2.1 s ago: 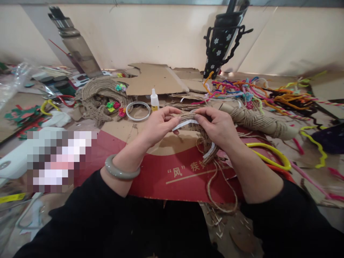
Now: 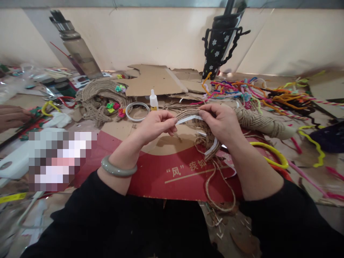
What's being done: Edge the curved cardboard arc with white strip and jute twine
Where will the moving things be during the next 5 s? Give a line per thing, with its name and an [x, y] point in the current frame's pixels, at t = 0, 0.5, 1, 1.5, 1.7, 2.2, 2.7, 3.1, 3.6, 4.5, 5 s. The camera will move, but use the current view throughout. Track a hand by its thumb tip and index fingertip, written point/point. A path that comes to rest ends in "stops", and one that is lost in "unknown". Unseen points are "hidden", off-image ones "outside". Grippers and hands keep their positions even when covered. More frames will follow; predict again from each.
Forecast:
curved cardboard arc edged with white strip and jute twine: [206, 129] [205, 130] [203, 131] [203, 127] [196, 136] [189, 127] [180, 126] [175, 134] [169, 134] [165, 146] [164, 144]
right hand: [199, 112]/[196, 111] [197, 113]/[193, 113] [195, 114]/[190, 115] [199, 111]/[193, 113] [190, 120]/[184, 123] [192, 117]/[189, 116] [191, 118]/[187, 112] [189, 123]/[183, 124] [189, 121]/[186, 119] [186, 123]/[180, 122] [189, 120]/[185, 118]

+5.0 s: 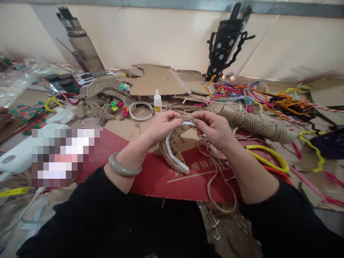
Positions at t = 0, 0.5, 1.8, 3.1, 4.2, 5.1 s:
curved cardboard arc edged with white strip and jute twine: [167, 144] [167, 144] [166, 155] [173, 159] [176, 159] [170, 159]
left hand: [184, 121]/[181, 123] [184, 120]/[181, 122] [187, 125]/[182, 131] [189, 128]/[187, 132] [189, 126]/[186, 133] [187, 128]/[185, 134]
right hand: [193, 121]/[189, 119] [192, 120]/[191, 116] [185, 124]/[189, 130] unknown

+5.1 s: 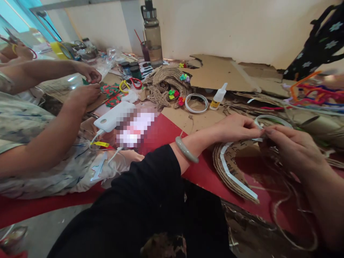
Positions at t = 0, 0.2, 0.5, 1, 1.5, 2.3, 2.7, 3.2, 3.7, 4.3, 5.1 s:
curved cardboard arc edged with white strip and jute twine: [223, 159] [224, 159] [224, 159] [226, 158] [226, 156] [223, 153] [223, 152] [226, 152] [226, 147] [226, 152] [229, 152]
left hand: [262, 133]/[254, 138] [260, 132]/[253, 138] [262, 132]/[253, 138] [267, 131]/[255, 137] [266, 130]/[260, 134] [261, 129]/[257, 134] [262, 130]/[256, 134] [263, 127]/[259, 132] [261, 125]/[260, 127] [270, 131]/[260, 130] [276, 124]/[257, 131]
right hand: [260, 130]/[262, 141] [265, 128]/[259, 136] [261, 130]/[261, 140] [262, 130]/[265, 139] [264, 127]/[266, 138] [268, 126]/[262, 136] [260, 130]/[257, 135] [261, 129]/[257, 132] [282, 120]/[264, 127] [271, 126]/[268, 137] [273, 126]/[270, 137]

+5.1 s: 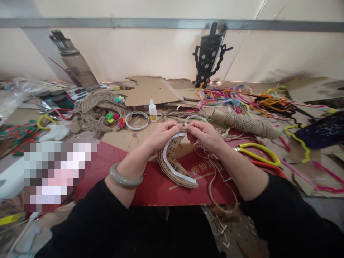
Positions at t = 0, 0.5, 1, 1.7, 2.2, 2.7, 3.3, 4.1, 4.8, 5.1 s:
left hand: [184, 126]/[179, 134] [185, 127]/[181, 134] [185, 128]/[180, 132] [183, 130]/[183, 123] [181, 134]/[185, 131] [184, 131]/[182, 130] [186, 132]/[183, 133] stops
right hand: [185, 128]/[189, 135] [186, 127]/[189, 136] [185, 126]/[188, 135] [187, 125]/[191, 133] [187, 125]/[191, 133] [188, 124]/[191, 131] [186, 128]/[187, 132] [189, 121]/[191, 131] [188, 126]/[190, 132] [186, 128]/[189, 133]

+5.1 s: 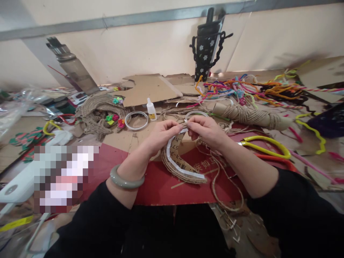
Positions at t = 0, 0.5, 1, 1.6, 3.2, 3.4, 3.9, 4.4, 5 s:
curved cardboard arc edged with white strip and jute twine: [169, 158] [168, 159] [167, 160] [169, 161] [159, 161] [164, 163] [170, 164] [188, 162] [199, 163]
scissors with yellow and red handles: [254, 148] [254, 148] [254, 148] [254, 148] [254, 148] [254, 148] [240, 149] [235, 147] [223, 148]
left hand: [186, 127]/[180, 131] [184, 127]/[178, 132] [183, 128]/[177, 133] [183, 124]/[178, 134] [169, 119]/[174, 122] [171, 119]/[175, 122] [175, 119]/[172, 125] [177, 121]/[173, 122] [182, 122]/[179, 123]

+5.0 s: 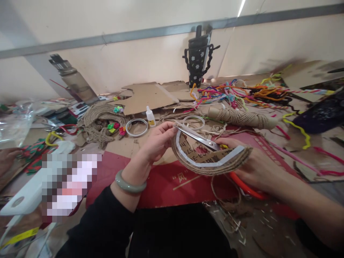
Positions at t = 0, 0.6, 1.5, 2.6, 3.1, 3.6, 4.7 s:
curved cardboard arc edged with white strip and jute twine: [197, 164] [197, 164] [195, 162] [174, 165] [174, 166] [174, 161] [171, 152]
scissors with yellow and red handles: [218, 148] [218, 150] hidden [205, 149] stops

